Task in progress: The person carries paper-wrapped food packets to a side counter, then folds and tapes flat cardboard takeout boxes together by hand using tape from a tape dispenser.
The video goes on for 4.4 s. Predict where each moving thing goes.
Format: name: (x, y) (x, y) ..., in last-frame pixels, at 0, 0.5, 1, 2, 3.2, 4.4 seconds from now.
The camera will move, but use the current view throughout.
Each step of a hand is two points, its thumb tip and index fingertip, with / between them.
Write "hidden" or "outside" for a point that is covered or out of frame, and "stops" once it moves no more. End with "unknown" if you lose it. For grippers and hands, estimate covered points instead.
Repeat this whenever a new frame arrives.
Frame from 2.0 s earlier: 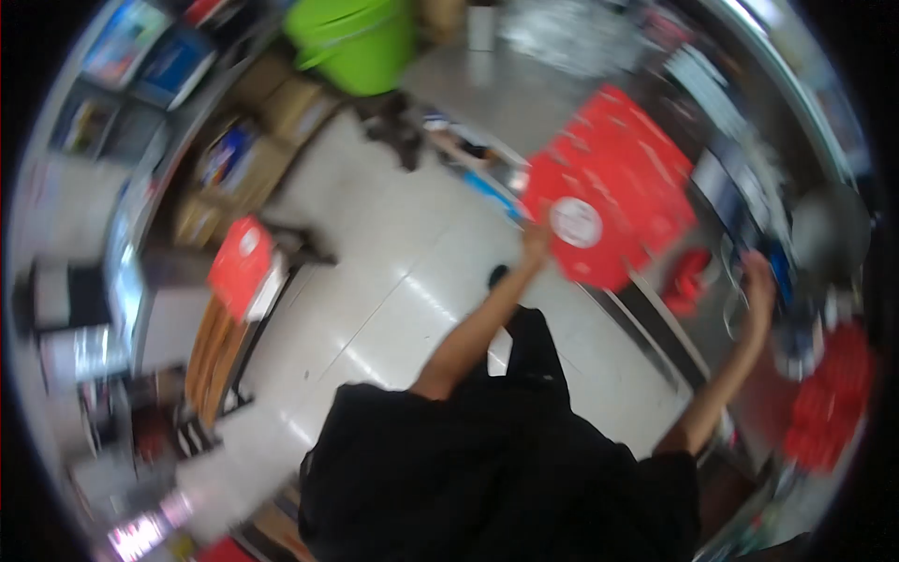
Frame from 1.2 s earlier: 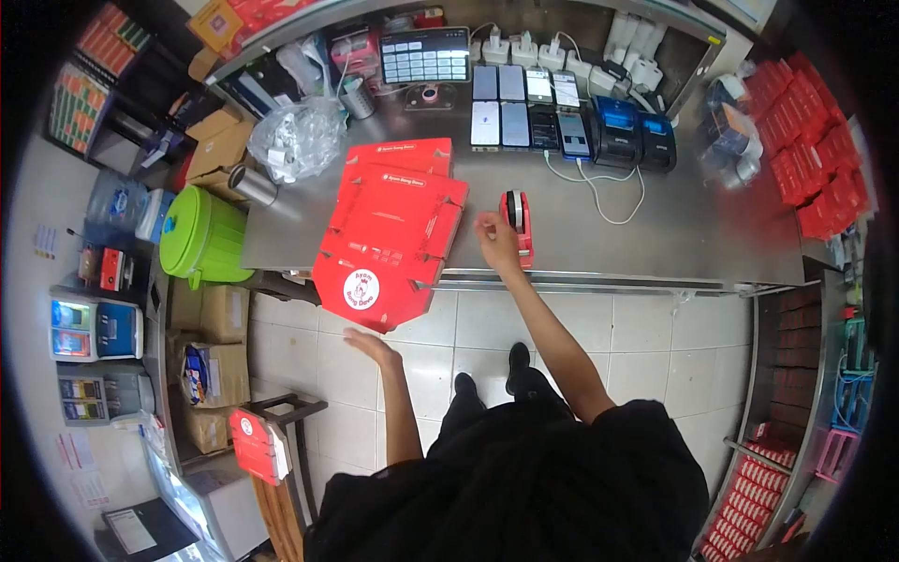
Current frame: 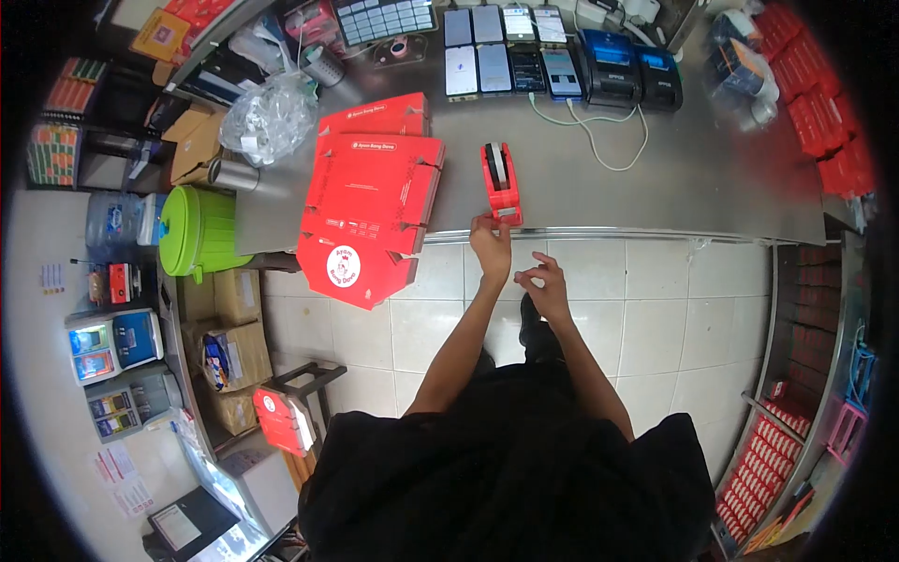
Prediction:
stack of flat red takeout boxes: (368, 218) (368, 218) (368, 218) (369, 215) (345, 237) (302, 191)
left hand: (501, 222)/(499, 222) (336, 300)/(332, 296) (334, 283)/(333, 272) (300, 287)/(283, 274) (261, 249)/(272, 249) (250, 198)/(255, 157)
right hand: (517, 278)/(520, 274) (346, 352)/(345, 348) (341, 327)/(343, 322) (376, 280)/(383, 274) (422, 242)/(428, 251) (224, 242)/(280, 230)

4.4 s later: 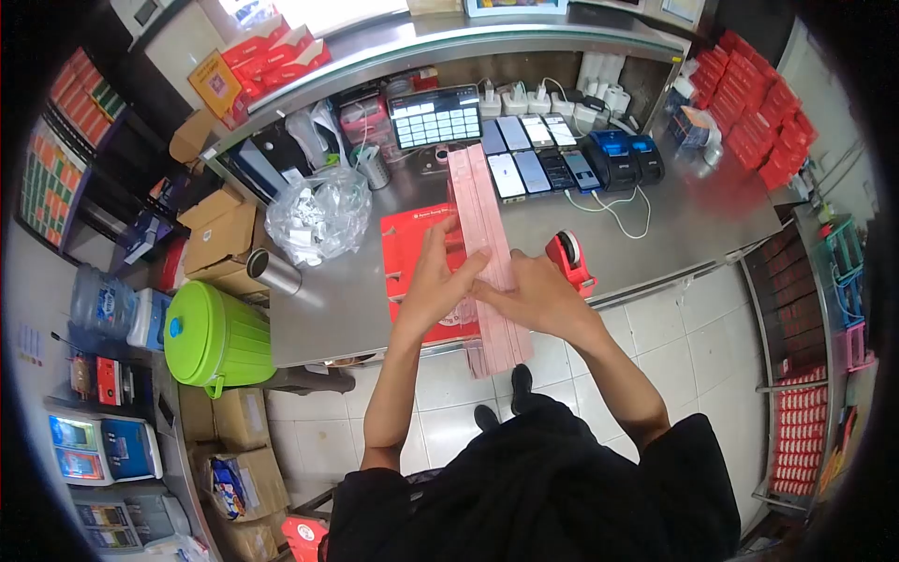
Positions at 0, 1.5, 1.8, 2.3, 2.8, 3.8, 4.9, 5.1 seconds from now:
stack of flat red takeout boxes: (489, 260) (415, 216) (453, 276) (461, 287) (461, 287) (461, 287) (475, 282) (492, 280)
left hand: (485, 250)/(459, 217) (411, 260)/(399, 215) (452, 352)/(457, 329) (509, 369)/(494, 354) (578, 291)/(587, 291) (488, 343)/(475, 334) (443, 339)/(448, 334) (449, 329)/(451, 324)
right hand: (470, 291)/(509, 286) (483, 189)/(451, 163) (511, 314)/(499, 303) (584, 306)/(594, 293) (607, 289)/(599, 292) (513, 379)/(512, 381) (497, 322)/(485, 329) (539, 305)/(506, 298)

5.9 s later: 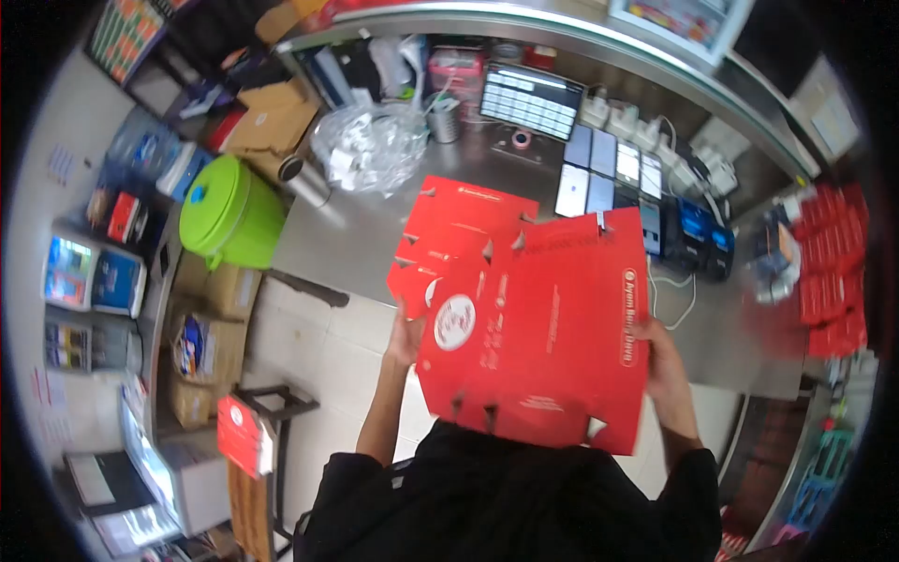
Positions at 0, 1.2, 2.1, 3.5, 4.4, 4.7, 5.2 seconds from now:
stack of flat red takeout boxes: (541, 330) (464, 254) (461, 243) stops
stack of flat red takeout boxes: (240, 436) (240, 436) (240, 436) (200, 450) (368, 354) (431, 234) (447, 249)
left hand: (400, 295)/(449, 304) (412, 311)/(422, 329) (251, 460)/(261, 458) (197, 472)/(206, 458) (290, 318)/(310, 316) (333, 227)/(345, 219) (353, 224)/(366, 223)
right hand: (633, 329)/(619, 311) (460, 183)/(473, 191) (259, 375)/(264, 372) (177, 449)/(178, 434) (409, 436)/(435, 414) (507, 323)/(530, 297) (512, 306)/(538, 273)

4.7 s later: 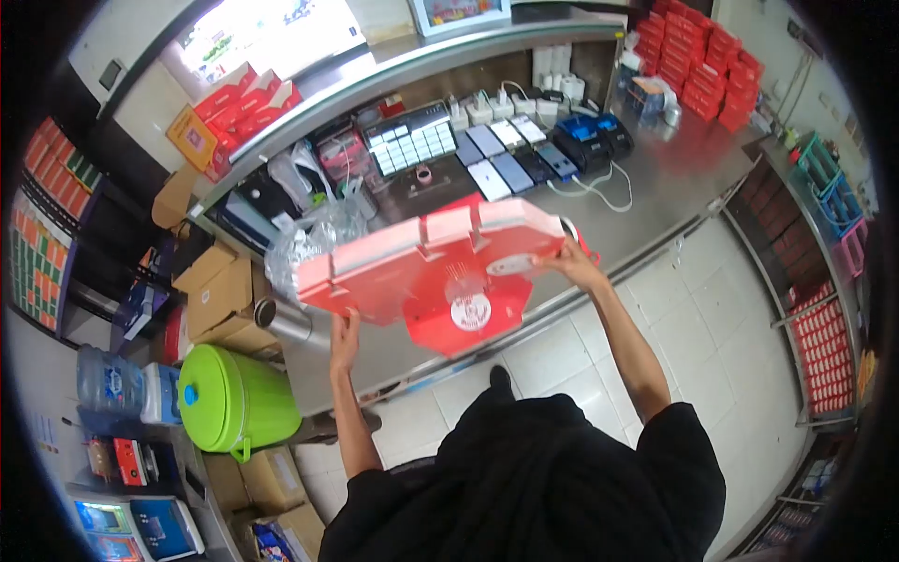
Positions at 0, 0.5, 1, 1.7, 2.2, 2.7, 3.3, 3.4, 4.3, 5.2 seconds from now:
stack of flat red takeout boxes: (428, 260) (439, 251) (577, 192) (701, 187) (663, 198) stops
stack of flat white takeout boxes: outside outside outside outside outside outside outside (379, 561) (350, 554) (435, 263)
left hand: (349, 309)/(351, 302) (358, 306)/(365, 303) (470, 199)/(479, 213) (654, 142)/(641, 149) (599, 276)/(600, 282) (430, 524)/(436, 510) outside/(430, 555) outside/(423, 554) outside (370, 342)/(347, 331)
right hand: (534, 262)/(531, 235) (525, 255)/(521, 224) (636, 213)/(636, 203) (710, 239)/(703, 238) (716, 257)/(701, 266) (480, 401)/(490, 394) (341, 552)/(336, 544) outside/(329, 557) (321, 517)/(325, 507) (514, 242)/(509, 217)

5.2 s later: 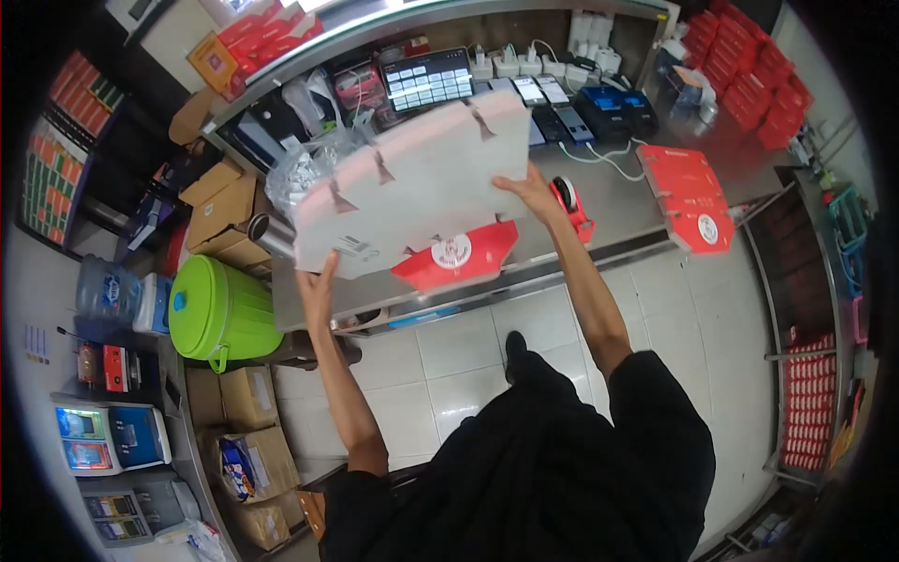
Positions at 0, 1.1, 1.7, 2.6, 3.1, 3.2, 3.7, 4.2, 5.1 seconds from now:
stack of flat white takeout boxes: (410, 190) (453, 220) (446, 231) stops
left hand: (334, 255)/(317, 244) (383, 275)/(397, 274) (410, 287)/(424, 294) (576, 271)/(582, 277) (589, 231)/(588, 236) (585, 231)/(580, 235) (587, 275)/(584, 274) (449, 298)/(445, 294) (441, 286)/(420, 258)
right hand: (493, 182)/(496, 158) (438, 149)/(450, 137) (475, 139)/(484, 139) (603, 218)/(599, 213) (612, 280)/(612, 278) (610, 280)/(612, 278) (583, 333)/(580, 330) (443, 348)/(441, 348) (470, 292)/(478, 280)

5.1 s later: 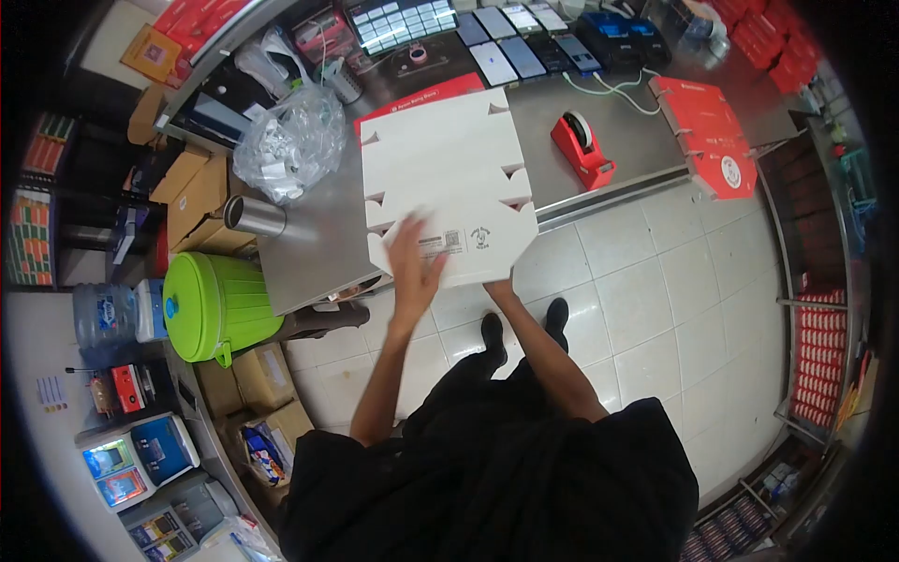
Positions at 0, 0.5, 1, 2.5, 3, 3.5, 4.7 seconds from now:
stack of flat white takeout boxes: (447, 187) (437, 190) (434, 199) (458, 191) (458, 191) (458, 191) (456, 164)
left hand: (445, 256)/(416, 225) (427, 272)/(436, 269) (403, 285)/(420, 275) (598, 180)/(612, 184) (613, 172)/(609, 178) (621, 234)/(620, 233) (450, 239)/(458, 202)
right hand: (479, 253)/(487, 239) (498, 105)/(503, 104) (408, 124)/(441, 115) (596, 150)/(598, 151) (646, 229)/(643, 230) (630, 290)/(626, 289) (487, 217)/(488, 220)

